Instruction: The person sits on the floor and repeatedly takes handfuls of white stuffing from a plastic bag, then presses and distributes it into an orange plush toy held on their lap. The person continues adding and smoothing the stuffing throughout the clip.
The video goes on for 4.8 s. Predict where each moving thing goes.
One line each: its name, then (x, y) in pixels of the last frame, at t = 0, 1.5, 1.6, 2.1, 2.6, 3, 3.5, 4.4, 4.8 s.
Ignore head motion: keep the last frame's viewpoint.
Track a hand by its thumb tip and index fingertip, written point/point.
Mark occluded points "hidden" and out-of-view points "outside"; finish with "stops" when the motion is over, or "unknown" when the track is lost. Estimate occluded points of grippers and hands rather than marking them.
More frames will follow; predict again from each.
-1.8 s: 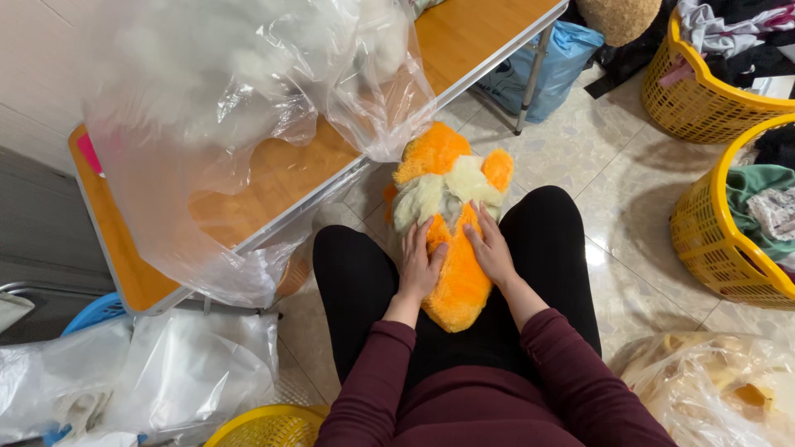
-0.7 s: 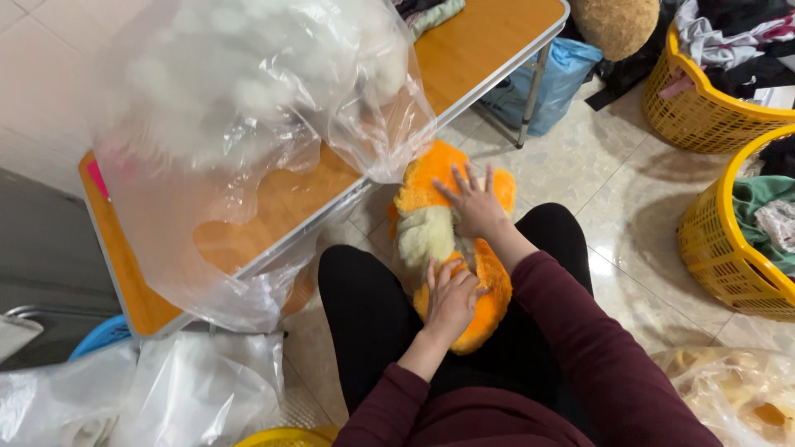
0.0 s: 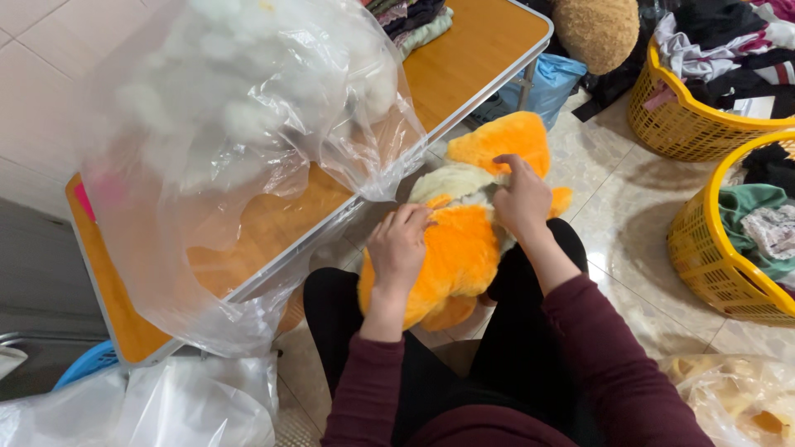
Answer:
orange plush toy: (460, 214) (469, 228) (470, 229) (465, 229) (471, 231) (467, 224) stops
handful of white stuffing: hidden hidden hidden hidden hidden hidden hidden (271, 198) (290, 215)
left hand: (425, 224)/(427, 214) (434, 249)/(423, 230) (446, 241)/(445, 230) (434, 243)/(446, 208) (358, 220)/(334, 209) (290, 159)/(260, 140) (276, 181)/(248, 176) (303, 201)/(275, 216) (304, 227)/(285, 221)
right hand: (505, 186)/(498, 161) (491, 223)/(483, 199) (491, 226)/(483, 204) (486, 235)/(471, 212) stops

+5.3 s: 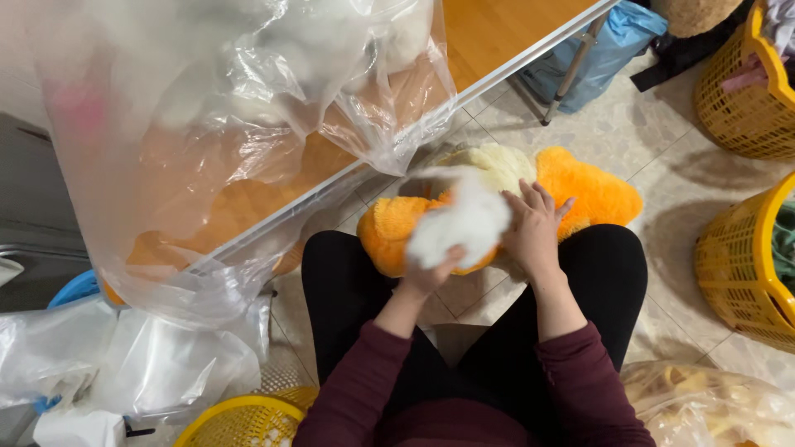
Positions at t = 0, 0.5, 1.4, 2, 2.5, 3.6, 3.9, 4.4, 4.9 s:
orange plush toy: (503, 201) (497, 207) (495, 210) (505, 213) (505, 207) (495, 206) (495, 211) (492, 209) (498, 222)
handful of white stuffing: (457, 226) (490, 199) hidden hidden hidden hidden hidden hidden hidden
left hand: (466, 247)/(455, 220) (485, 210)/(484, 212) (483, 191)/(486, 172) (491, 201)/(499, 176) (478, 175)/(483, 159) (469, 177)/(470, 154) (487, 214)/(457, 154) (472, 217)/(446, 171) (474, 318)/(450, 286)
right hand: (512, 229)/(504, 197) (513, 225)/(500, 189) (506, 234)/(499, 192) (513, 232)/(507, 185) (508, 229)/(493, 202) (510, 230)/(495, 198) (513, 223)/(509, 207) (513, 210)/(511, 199) (480, 224)/(479, 220)

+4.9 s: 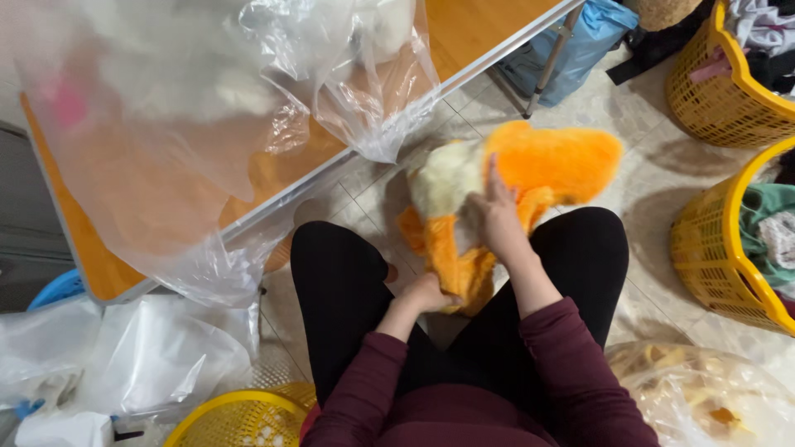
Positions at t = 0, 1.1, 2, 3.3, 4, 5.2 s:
orange plush toy: (487, 205) (461, 208) (461, 199) (471, 202) (473, 200) (465, 205)
handful of white stuffing: hidden hidden hidden (274, 131) (409, 214) hidden
left hand: (464, 300)/(441, 270) (430, 234)/(401, 200) (403, 220)/(378, 190) (296, 135)/(285, 140) (411, 233)/(396, 216) (440, 283)/(447, 258)
right hand: (468, 207)/(468, 203) (449, 245)/(438, 204) (442, 243)/(436, 200) (457, 241)/(440, 198) (444, 246)/(438, 198) (454, 243)/(437, 203)

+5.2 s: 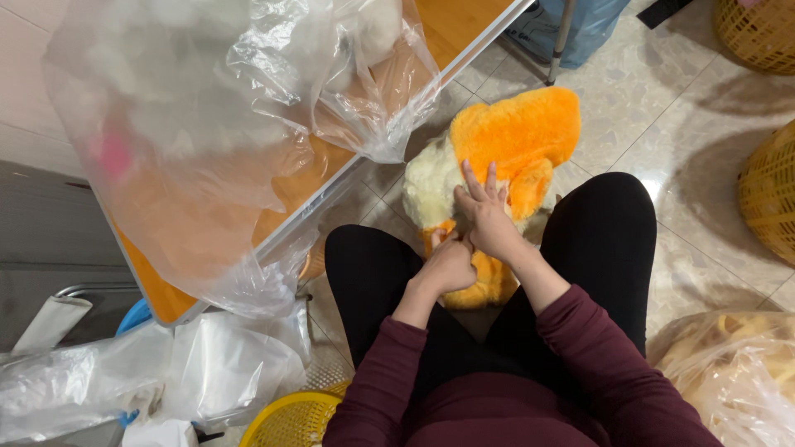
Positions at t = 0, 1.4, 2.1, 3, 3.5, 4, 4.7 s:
left hand: (469, 270)/(475, 245) (325, 169)/(292, 155) (307, 153)/(305, 151) (451, 230)/(456, 224) (475, 255)/(482, 247) (489, 266)/(489, 233) (314, 155)/(304, 157)
right hand: (478, 229)/(455, 191) (461, 231)/(455, 195) (470, 233)/(455, 193) (465, 227)/(455, 188) (480, 228)/(450, 191) (484, 225)/(455, 185) (470, 231)/(457, 188)

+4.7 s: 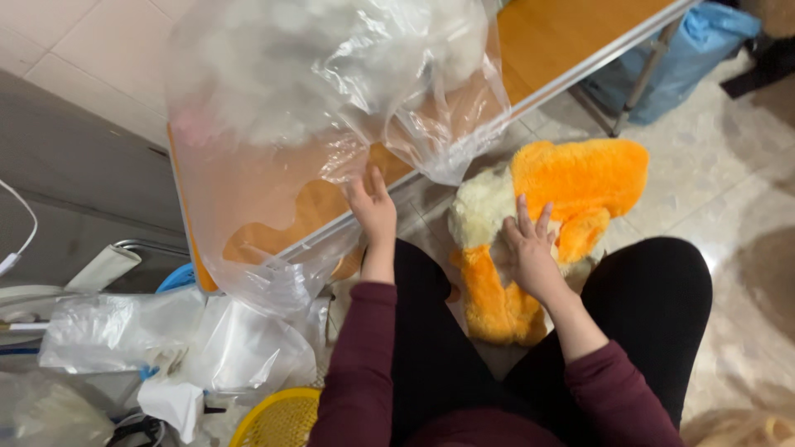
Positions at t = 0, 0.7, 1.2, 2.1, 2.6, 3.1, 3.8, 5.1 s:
handful of white stuffing: hidden hidden hidden (369, 198) (407, 223) (500, 257) hidden hidden
left hand: (375, 167)/(364, 167) (357, 58)/(341, 16) (327, 187)/(316, 162) (388, 204)/(358, 202) (420, 234)/(406, 226) (497, 276)/(494, 261) (501, 275)/(510, 258) (518, 275)/(516, 273)

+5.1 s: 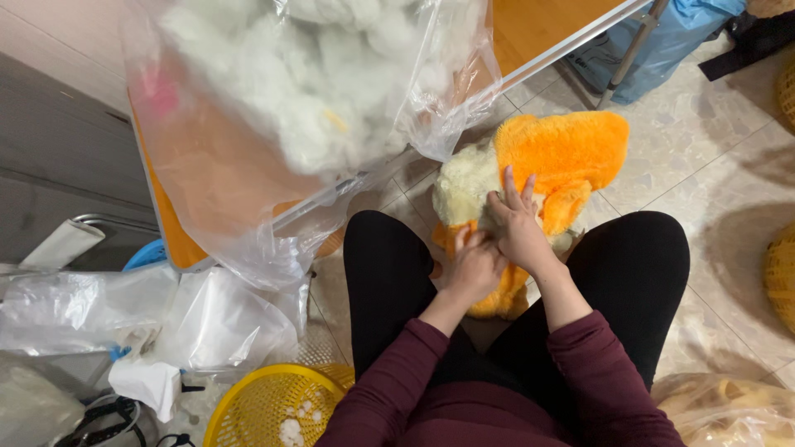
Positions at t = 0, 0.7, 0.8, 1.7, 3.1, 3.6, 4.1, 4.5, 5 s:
large clump of white stuffing: hidden (319, 140) (319, 140) (319, 177) (393, 199) (386, 174) (395, 185) (489, 223) (491, 218)
left hand: (502, 252)/(501, 250) (344, 175)/(286, 172) (334, 162)/(270, 165) (318, 200)/(309, 204) (410, 225)/(388, 222) (396, 197)/(381, 189) (401, 206)/(379, 202) (482, 237)/(470, 235) (508, 235)/(511, 207)

